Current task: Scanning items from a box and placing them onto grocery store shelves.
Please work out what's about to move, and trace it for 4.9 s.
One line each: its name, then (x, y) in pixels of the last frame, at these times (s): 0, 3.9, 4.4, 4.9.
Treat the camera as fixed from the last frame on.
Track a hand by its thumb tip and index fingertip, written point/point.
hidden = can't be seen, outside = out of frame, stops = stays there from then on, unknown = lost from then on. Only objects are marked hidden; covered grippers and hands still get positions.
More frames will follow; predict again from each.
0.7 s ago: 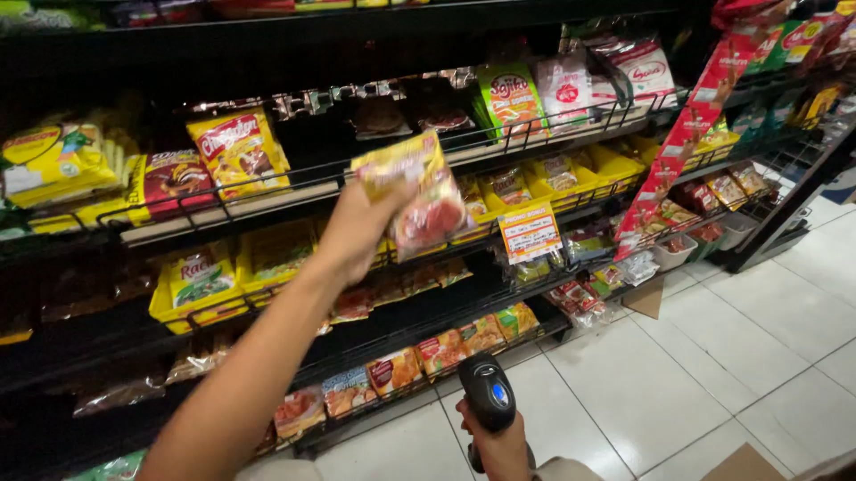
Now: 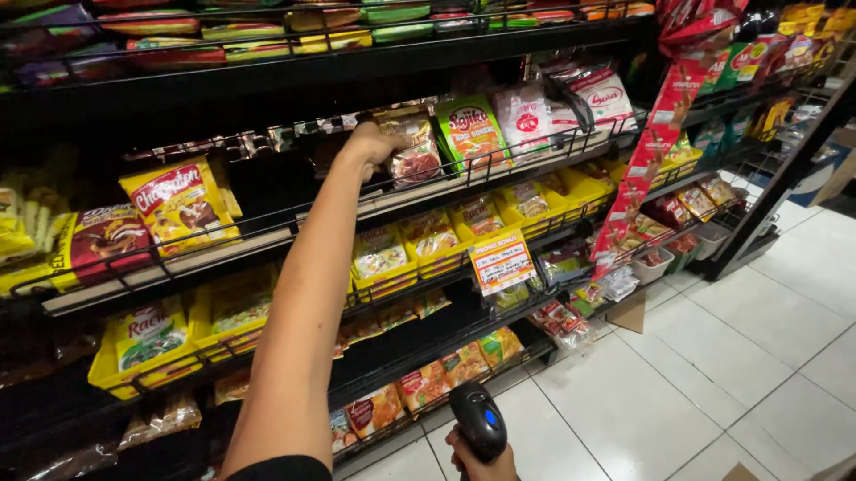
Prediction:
black handheld barcode scanner: (477, 422) hidden hidden (476, 448)
left hand: (411, 138)/(399, 145) outside outside outside

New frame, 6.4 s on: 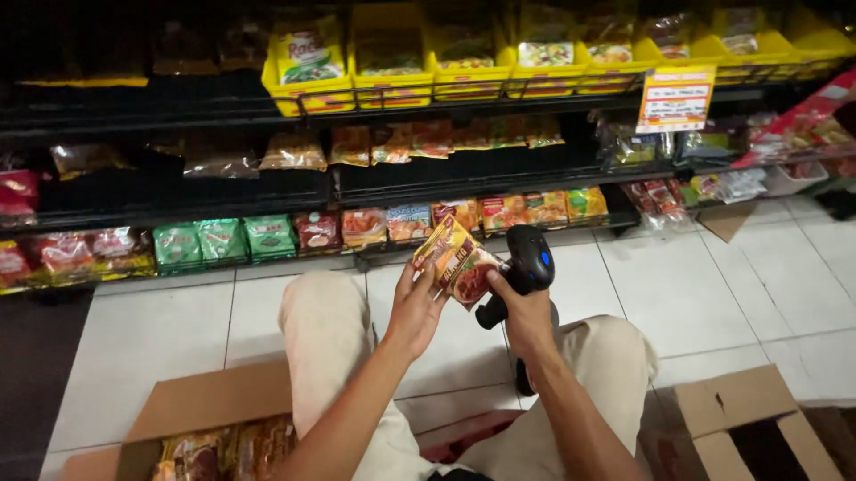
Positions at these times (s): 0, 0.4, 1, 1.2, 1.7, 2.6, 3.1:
black handheld barcode scanner: (526, 265) (475, 301) (456, 307) (472, 299) (475, 299) (503, 268) (497, 293)
gold rendang seasoning packet: (457, 262) (446, 269) (388, 246) (391, 248) (396, 251) (445, 268) (456, 233)
left hand: (428, 265)/(432, 249) (437, 268)/(463, 278) (410, 272)/(397, 247) (421, 283)/(399, 246) (422, 289)/(408, 255) (441, 303)/(445, 291) (463, 255)/(457, 231)
right hand: (493, 275)/(503, 262) (488, 303)/(483, 284) (447, 330)/(455, 299) (457, 322)/(461, 306) (462, 321)/(463, 314) (479, 287)/(490, 276) (486, 307)/(496, 284)

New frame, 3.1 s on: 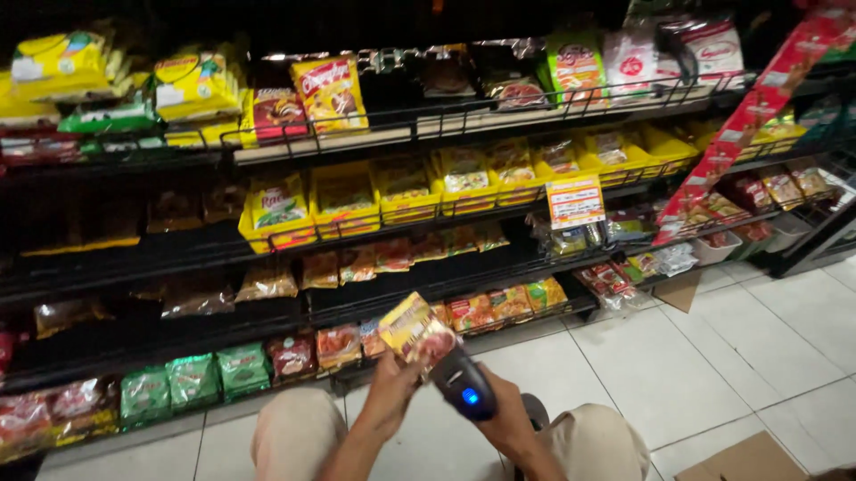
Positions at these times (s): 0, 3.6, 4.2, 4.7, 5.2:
black handheld barcode scanner: (463, 383) hidden (508, 364) (501, 357) (454, 365)
left hand: (426, 354)/(419, 332) outside outside outside outside
right hand: (456, 400)/(460, 375) (456, 373)/(449, 368) (503, 333)/(498, 339) (488, 339)/(490, 337) (440, 378)/(439, 377)

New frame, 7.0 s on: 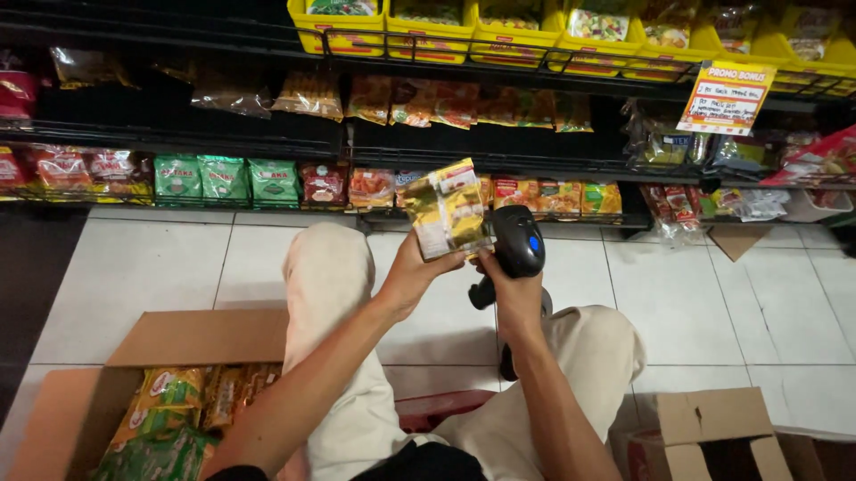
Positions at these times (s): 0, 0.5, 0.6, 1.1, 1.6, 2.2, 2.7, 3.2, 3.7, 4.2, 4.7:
black handheld barcode scanner: (515, 244) (477, 259) (478, 259) (486, 259) (532, 240) (562, 269) (574, 260) (555, 250) stops
gold rendang seasoning packet: (448, 210) (407, 197) (408, 197) (413, 201) (469, 226) (519, 163) outside outside outside outside outside
left hand: (461, 255)/(454, 224) (433, 233)/(426, 213) (432, 235)/(423, 212) (434, 240)/(426, 216) (465, 262)/(459, 240) (505, 200)/(507, 180) outside outside outside outside outside
right hand: (484, 252)/(493, 241) (462, 278)/(468, 271) (461, 276)/(468, 271) (464, 277)/(471, 274) (494, 255)/(504, 249) (546, 277)/(563, 254) (579, 282)/(589, 269) (559, 273)/(570, 257) stops

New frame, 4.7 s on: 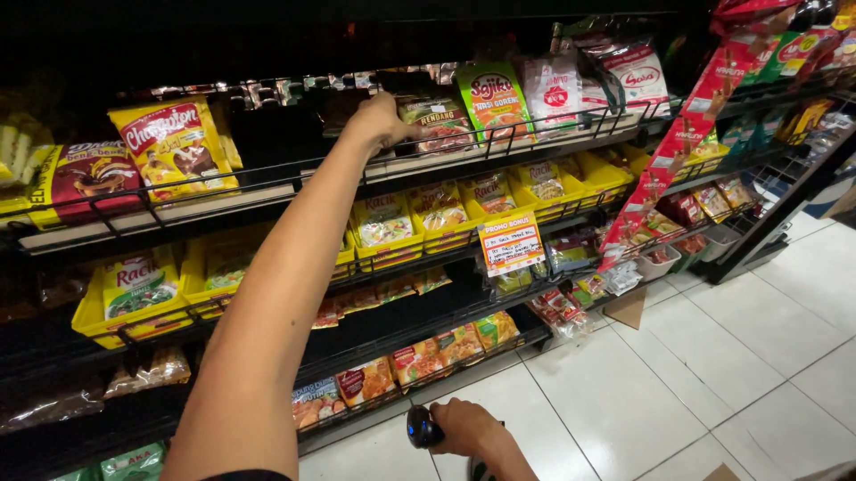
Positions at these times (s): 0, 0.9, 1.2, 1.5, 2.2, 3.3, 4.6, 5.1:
black handheld barcode scanner: (423, 426) (423, 424) (424, 420) (423, 420) (380, 462) (432, 466) (423, 475) outside
left hand: (431, 139)/(395, 119) (415, 78)/(398, 109) (399, 57)/(376, 42) (323, 366)/(313, 311) outside outside outside outside
right hand: (435, 453)/(441, 423) (434, 452)/(441, 421) (434, 447)/(441, 418) (434, 449)/(436, 426) outside/(383, 454) outside/(449, 465) outside/(445, 477) outside

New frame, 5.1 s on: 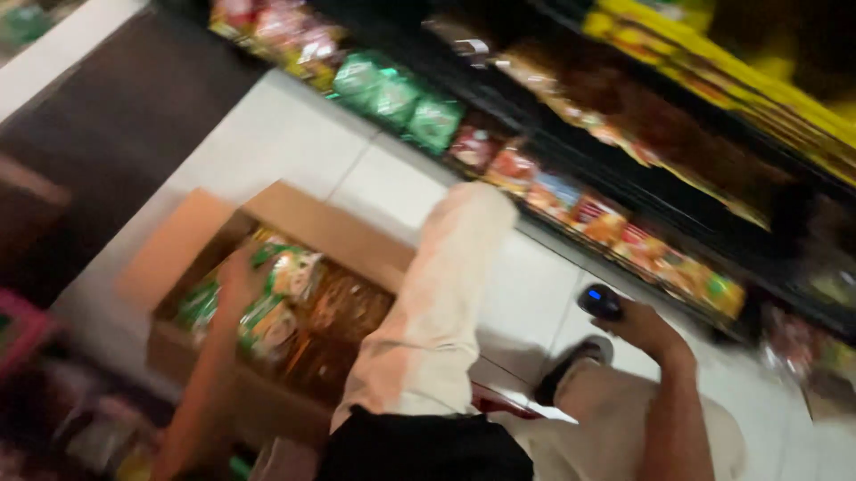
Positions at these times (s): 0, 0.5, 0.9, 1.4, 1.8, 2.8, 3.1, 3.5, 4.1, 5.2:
black handheld barcode scanner: (601, 302) (628, 280) (679, 302) (623, 316) (601, 327) (622, 306) (645, 309) (682, 316) (721, 336) (758, 375)
green and orange seasoning packet: (282, 269) (475, 201) (621, 270) (624, 272) (634, 252) (615, 213) (616, 225) (629, 301) (635, 322) outside
left hand: (278, 260)/(269, 245) (443, 177)/(445, 181) (600, 231)/(604, 237) (606, 251)/(616, 277) (601, 276)/(603, 253) (584, 227)/(598, 221) (580, 231)/(598, 229) (581, 285)/(594, 308) (593, 264)/(602, 288) outside
right hand: (595, 322)/(605, 313) (602, 291)/(602, 280) (641, 301)/(659, 290) (636, 320)/(654, 308) (610, 330)/(623, 311) (598, 310)/(598, 327) (614, 309)/(612, 310) (653, 310)/(669, 284) (678, 331)/(698, 317) (750, 354)/(744, 352)

